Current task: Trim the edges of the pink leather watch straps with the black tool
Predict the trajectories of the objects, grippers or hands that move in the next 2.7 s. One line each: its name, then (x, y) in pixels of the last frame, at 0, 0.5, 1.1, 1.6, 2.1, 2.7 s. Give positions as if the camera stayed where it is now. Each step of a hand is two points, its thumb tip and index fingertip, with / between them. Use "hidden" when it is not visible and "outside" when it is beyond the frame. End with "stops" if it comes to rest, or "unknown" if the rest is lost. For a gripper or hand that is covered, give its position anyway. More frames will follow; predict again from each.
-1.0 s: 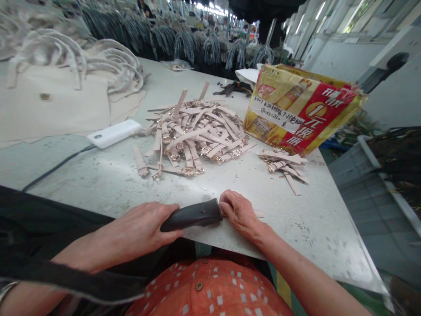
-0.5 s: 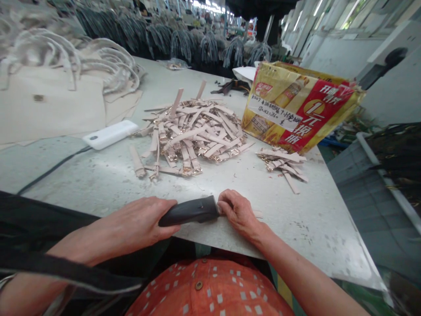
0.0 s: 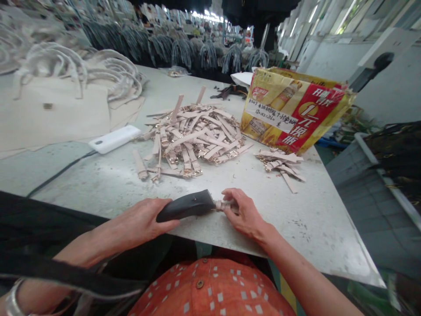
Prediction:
black electric trimmer: (187, 206) (194, 204) (192, 225) (203, 217) (208, 217) (190, 216)
pink leather buckle strap: (225, 205) (230, 209) (228, 211) (231, 208) (233, 209) (232, 212)
left hand: (180, 220)/(175, 218) (184, 217)/(176, 218) (176, 239)/(170, 239) (184, 232)/(184, 229) (194, 227)/(191, 226) (178, 229)/(172, 231)
right hand: (224, 209)/(219, 200) (227, 212)/(222, 210) (226, 214)/(219, 210) (230, 214)/(220, 195) (234, 212)/(221, 194) (230, 217)/(220, 194)

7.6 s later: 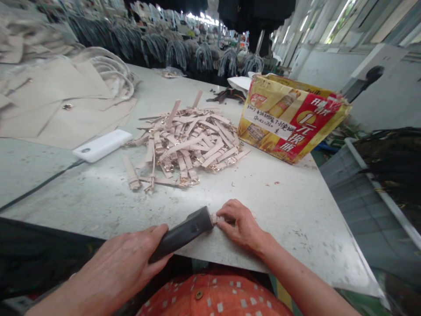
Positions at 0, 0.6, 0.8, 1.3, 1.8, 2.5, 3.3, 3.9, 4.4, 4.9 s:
black electric trimmer: (182, 233) (180, 238) (184, 235) (178, 237) (177, 234) (176, 231) hidden hidden (200, 218) (192, 209)
pink leather buckle strap: (220, 219) (216, 220) (217, 219) (215, 218) (214, 218) (214, 217) (227, 211) hidden hidden (219, 215)
left hand: (167, 249)/(162, 253) (164, 254)/(157, 258) (170, 251)/(163, 256) (165, 253)/(156, 259) unknown
right hand: (218, 223)/(215, 222) (216, 222)/(216, 229) (217, 222)/(217, 229) (218, 223)/(214, 227) (217, 223)/(210, 219) (219, 219)/(218, 225) (225, 217)/(212, 203) (217, 208)/(210, 191) (225, 215)/(212, 192) (229, 214)/(214, 194)

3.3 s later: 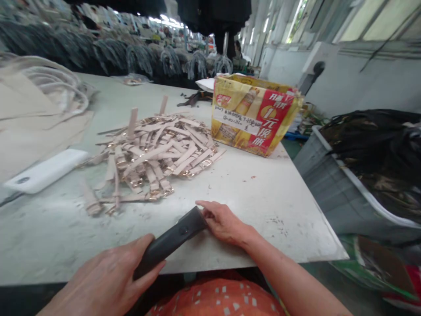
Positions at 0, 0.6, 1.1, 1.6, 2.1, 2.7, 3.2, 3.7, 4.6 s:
black electric trimmer: hidden hidden (177, 229) (165, 222) (180, 223) (152, 233) (159, 255) (161, 247) (162, 247)
pink leather buckle strap: (207, 216) hidden hidden (198, 222) (204, 222) (197, 228) (202, 236) (205, 234) (207, 234)
right hand: (205, 222)/(190, 211) (196, 215)/(186, 199) (204, 220)/(188, 200) (209, 218)/(191, 201) (210, 217)/(194, 199) (204, 227)/(203, 229) (209, 238)/(207, 242) (212, 239)/(209, 235) (210, 237)/(206, 234)

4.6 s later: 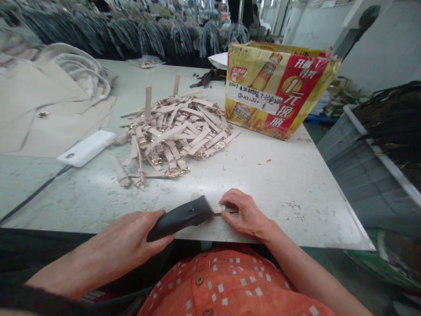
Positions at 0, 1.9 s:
left hand: (172, 234)/(167, 235) (167, 241)/(162, 246)

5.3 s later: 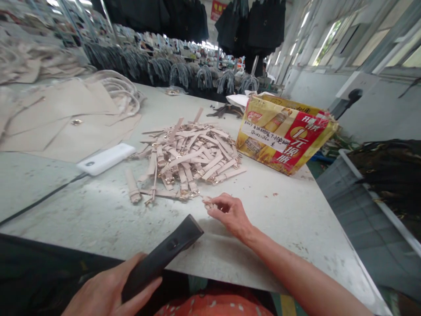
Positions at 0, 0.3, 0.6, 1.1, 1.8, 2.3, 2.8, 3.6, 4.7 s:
black electric trimmer: hidden (156, 257) (162, 259) (176, 245) (184, 245) (182, 245) (205, 239) (205, 238) (179, 242)
pink leather buckle strap: (213, 205) (210, 221) (209, 229) (216, 231) (220, 234) (221, 235) (232, 229) (231, 227) (219, 241)
right hand: (204, 215)/(201, 210) (206, 225)/(201, 224) (210, 232)/(199, 226) (214, 237)/(208, 235) (223, 240)/(215, 242) (227, 241)/(220, 239) (231, 239)/(220, 214) (232, 236)/(220, 212) (228, 241)/(224, 246)

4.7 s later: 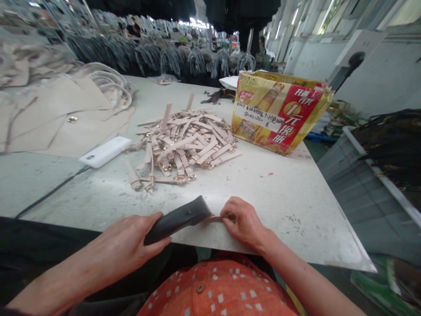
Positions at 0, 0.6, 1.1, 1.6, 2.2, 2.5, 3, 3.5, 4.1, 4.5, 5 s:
black electric trimmer: (178, 219) (186, 238) (196, 236) (198, 227) (201, 217) (202, 202) (186, 212) (182, 214) (178, 212) (151, 224) (164, 223)
pink leather buckle strap: (217, 219) (222, 222) (226, 222) (230, 213) (231, 213) (225, 213) (226, 214) (223, 214) (239, 196) (274, 163) (274, 158)
pink leather buckle strap: (226, 158) (226, 158) (226, 158) (226, 158) (226, 158) (226, 158) (226, 158) (226, 158) (226, 158) (226, 158) (218, 181)
left hand: (169, 236)/(162, 240) (170, 254)/(165, 257) (181, 253)/(176, 256) unknown
right hand: (225, 218)/(221, 222) (227, 225)/(223, 222) (229, 228)/(224, 221) (232, 219)/(226, 214) (230, 220)/(224, 205) (232, 220)/(226, 203) (232, 220)/(226, 208) (232, 219)/(227, 213) (245, 198)/(241, 189) (249, 164)/(246, 158) (215, 187)/(214, 184)

